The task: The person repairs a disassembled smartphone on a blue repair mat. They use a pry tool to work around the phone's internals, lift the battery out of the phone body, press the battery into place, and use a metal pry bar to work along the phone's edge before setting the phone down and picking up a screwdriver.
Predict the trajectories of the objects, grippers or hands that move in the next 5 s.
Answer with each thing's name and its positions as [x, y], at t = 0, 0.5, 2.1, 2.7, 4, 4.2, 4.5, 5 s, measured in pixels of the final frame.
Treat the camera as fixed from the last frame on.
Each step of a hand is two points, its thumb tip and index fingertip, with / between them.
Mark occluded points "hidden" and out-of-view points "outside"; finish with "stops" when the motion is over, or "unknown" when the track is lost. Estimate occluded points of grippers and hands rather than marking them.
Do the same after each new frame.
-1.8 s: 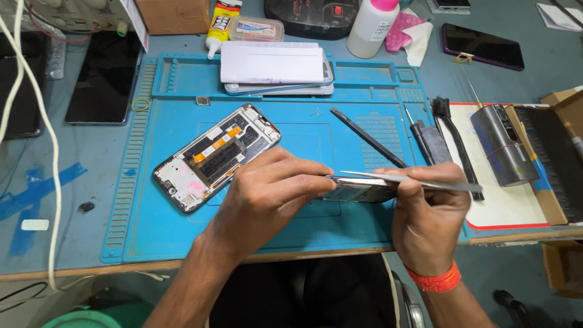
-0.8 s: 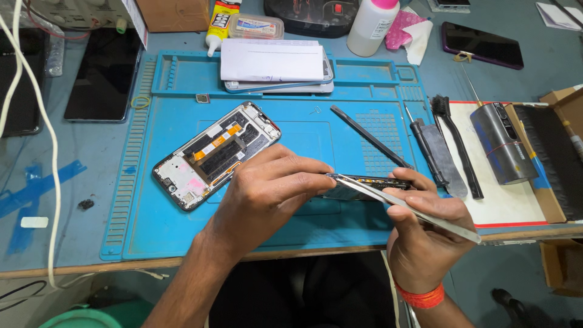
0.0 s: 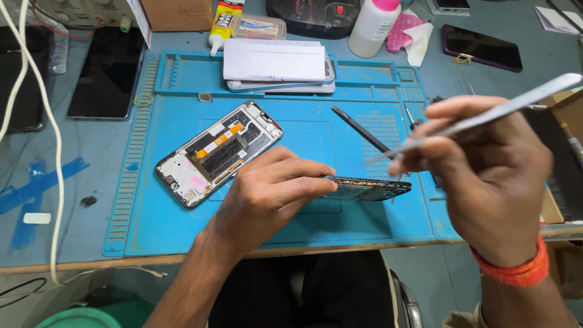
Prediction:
metal tweezers: [475, 120] [426, 138] [419, 140] [413, 162] [386, 110] [389, 113] [400, 117] [397, 120]
opened phone body with battery: [350, 188] [347, 188] [344, 186] [342, 188] [341, 186] [339, 186] [336, 185] [333, 185]
left hand: [320, 195]/[328, 186] [322, 194]/[330, 187] [320, 194]/[327, 184] [318, 192]/[327, 182] [320, 191]/[314, 175] [321, 189]/[317, 174] [320, 189]/[310, 178] [320, 187]/[300, 177]
right hand: [436, 136]/[437, 120] [400, 152]/[407, 138] [389, 151]/[397, 140] [368, 167]/[382, 158] [374, 117]/[372, 118] [374, 122]/[373, 122] [373, 135]/[377, 127] [370, 138]/[373, 133]

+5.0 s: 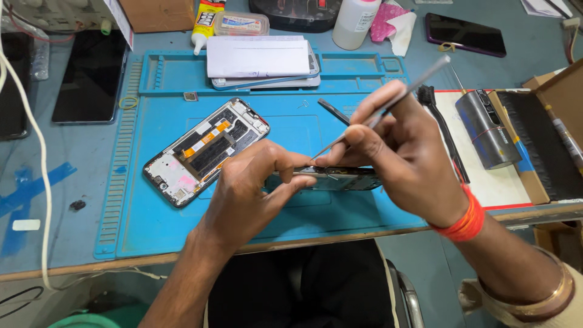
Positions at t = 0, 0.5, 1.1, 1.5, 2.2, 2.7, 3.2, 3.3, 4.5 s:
metal tweezers: [383, 109] [367, 103] [369, 103] [376, 106] [366, 108] [443, 78] [473, 98] [472, 97] [459, 140]
opened phone body with battery: [324, 178] [326, 178] [327, 178] [325, 178] [327, 179] [332, 182] [334, 183] [334, 183] [350, 113]
left hand: [312, 181]/[290, 171] [312, 181]/[284, 169] [310, 182]/[284, 165] [310, 184]/[282, 166] [310, 184]/[282, 165] [312, 188]/[296, 166] [312, 190]/[296, 170] [312, 190]/[297, 168] [304, 163]/[266, 108]
right hand: [357, 128]/[360, 123] [352, 114]/[353, 116] [360, 108]/[357, 111] [359, 119]/[361, 118] [351, 117]/[352, 119] [438, 81]/[404, 97] [460, 108]/[428, 127] [448, 114]/[425, 122] [396, 148]/[399, 158]

